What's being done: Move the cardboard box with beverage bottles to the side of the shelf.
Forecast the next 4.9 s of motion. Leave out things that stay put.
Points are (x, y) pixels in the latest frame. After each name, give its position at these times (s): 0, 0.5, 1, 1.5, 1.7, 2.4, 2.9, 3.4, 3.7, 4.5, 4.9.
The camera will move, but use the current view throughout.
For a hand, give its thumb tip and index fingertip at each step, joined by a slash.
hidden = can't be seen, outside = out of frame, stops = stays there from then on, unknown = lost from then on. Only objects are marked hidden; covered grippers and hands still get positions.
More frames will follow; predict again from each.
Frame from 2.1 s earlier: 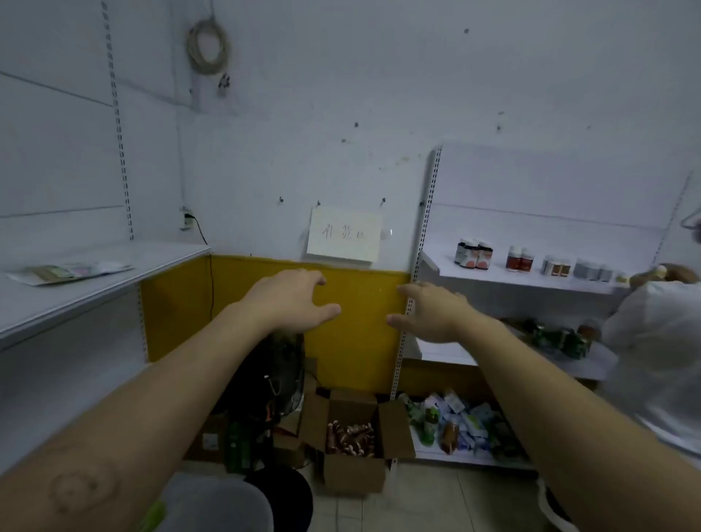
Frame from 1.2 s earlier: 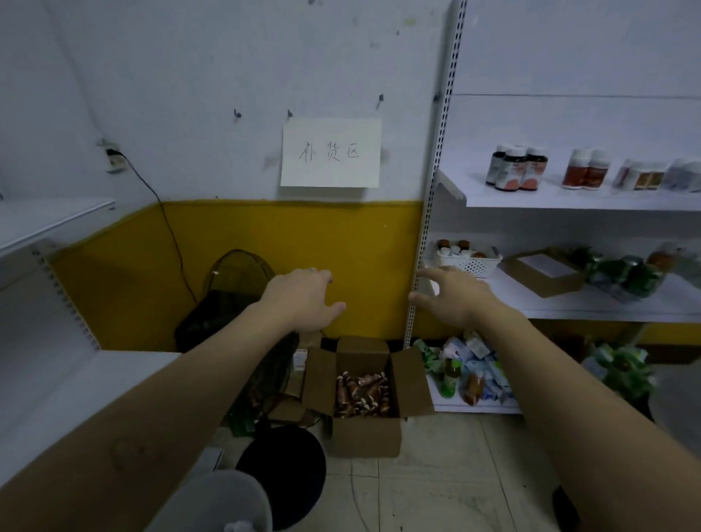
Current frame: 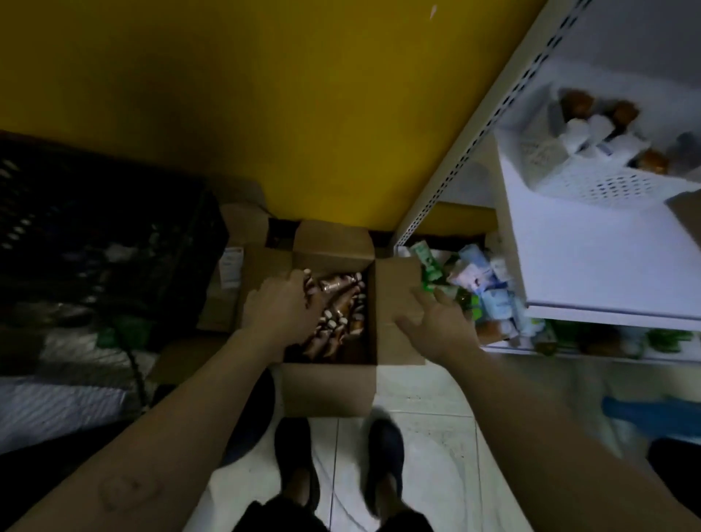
open cardboard box: (332, 318) (332, 318) (332, 318) (332, 318) (333, 313) (335, 313) (336, 328) (343, 344) (345, 346) (378, 485) outside
left hand: (326, 291)/(304, 290) (330, 320)/(315, 308) (300, 315)/(281, 304) (275, 320)/(253, 295) (282, 323)/(264, 289) (303, 310)/(295, 318) (300, 310)/(292, 314) (305, 315)/(290, 319) (299, 314)/(285, 319) (289, 491)/(286, 526) outside
right hand: (396, 311)/(416, 281) (368, 321)/(380, 304) (387, 322)/(408, 303) (390, 324)/(417, 308) (394, 319)/(422, 301) (374, 318)/(380, 324) (382, 312)/(388, 319) (402, 324)/(409, 329) (417, 324)/(425, 326) (461, 444)/(473, 456) outside

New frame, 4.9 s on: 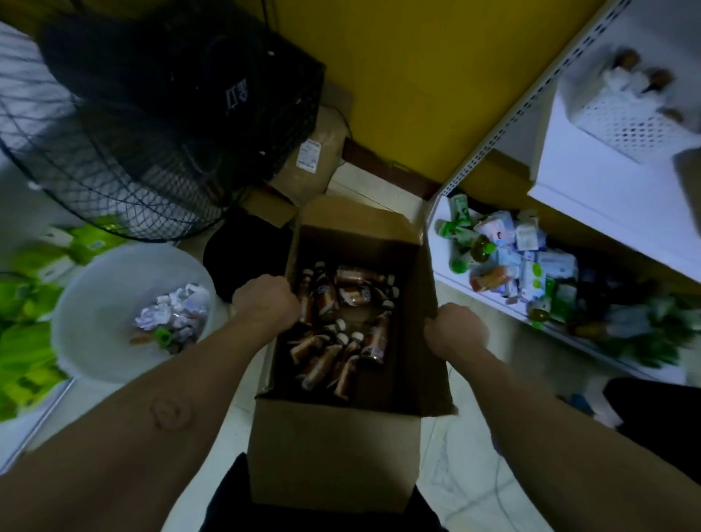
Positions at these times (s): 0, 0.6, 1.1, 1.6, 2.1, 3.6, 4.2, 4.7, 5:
open cardboard box: (350, 346) (331, 397) (258, 464) outside outside outside outside outside outside
left hand: (291, 295)/(280, 307) (236, 396)/(221, 404) outside outside outside outside outside outside outside
right hand: (432, 315)/(440, 324) (418, 383)/(425, 387) (312, 431)/(329, 433) outside outside outside outside outside outside

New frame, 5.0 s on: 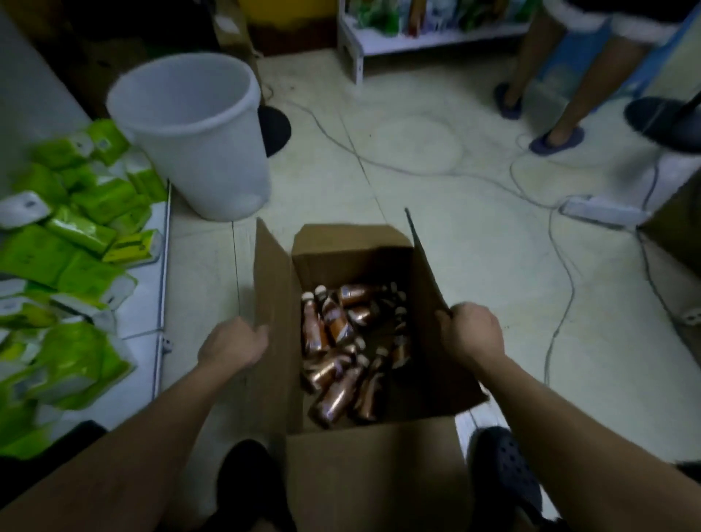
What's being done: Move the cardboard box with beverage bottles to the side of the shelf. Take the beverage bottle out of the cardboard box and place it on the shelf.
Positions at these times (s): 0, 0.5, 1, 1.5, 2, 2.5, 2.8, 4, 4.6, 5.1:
open cardboard box: (361, 362) (323, 354) (312, 337) stops
brown Nescafe bottle: (338, 394) (338, 394) (338, 394) (338, 394) (318, 379) (319, 386) (315, 386) outside hidden hidden
brown Nescafe bottle: (370, 389) (370, 389) (370, 389) (370, 389) (339, 369) (339, 378) (336, 383) outside hidden hidden
left hand: (266, 317)/(256, 344) (203, 322)/(188, 341) (240, 332)/(240, 324) (285, 368)/(273, 350) (311, 376)/(302, 371) (306, 401)/(298, 366) (306, 395)/(296, 367) outside unknown
right hand: (439, 308)/(449, 330) (407, 287)/(417, 304) (377, 332)/(383, 319) (331, 353)/(338, 345) (316, 381)/(322, 370) (318, 387)/(323, 377) (315, 384)/(327, 375) outside unknown

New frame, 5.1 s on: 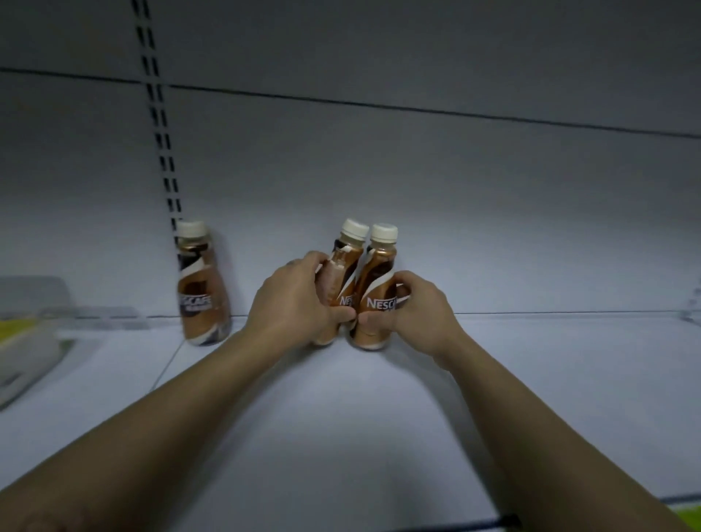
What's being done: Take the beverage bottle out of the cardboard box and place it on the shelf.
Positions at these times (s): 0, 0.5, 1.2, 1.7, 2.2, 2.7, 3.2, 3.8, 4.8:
brown Nescafe bottle: (338, 281) (275, 288) (267, 282) (251, 282) stops
brown Nescafe bottle: (375, 289) (320, 286) (309, 285) (292, 283) stops
left hand: (360, 311)/(333, 261) (290, 266)/(259, 215) (278, 261)/(256, 224) (252, 260)/(240, 223) (340, 277)/(331, 239) outside outside outside outside
right hand: (357, 320)/(375, 289) (305, 315)/(319, 282) (300, 319)/(320, 284) (280, 317)/(299, 284) (344, 304)/(379, 248) outside outside outside outside

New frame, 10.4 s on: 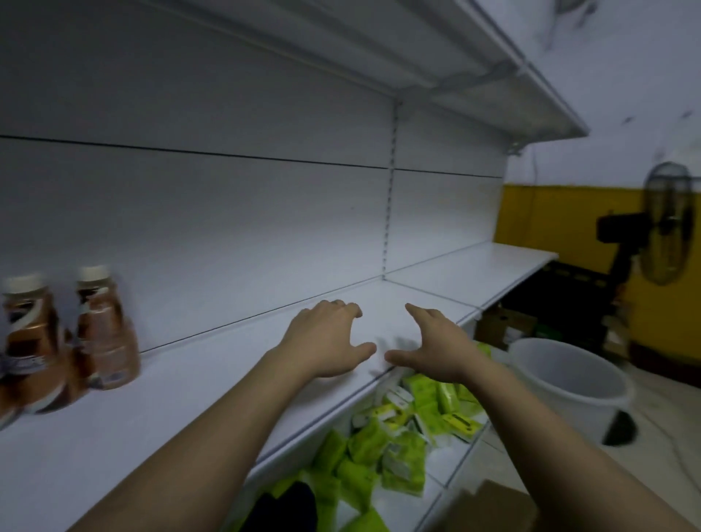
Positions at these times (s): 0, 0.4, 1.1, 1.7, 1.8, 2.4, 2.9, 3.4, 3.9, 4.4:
left hand: (377, 341)/(363, 306) (496, 385)/(482, 347) (575, 508)/(560, 469) outside outside outside outside outside outside outside
right hand: (382, 351)/(407, 299) (502, 386)/(531, 329) (588, 511)/(621, 472) outside outside outside outside outside outside outside

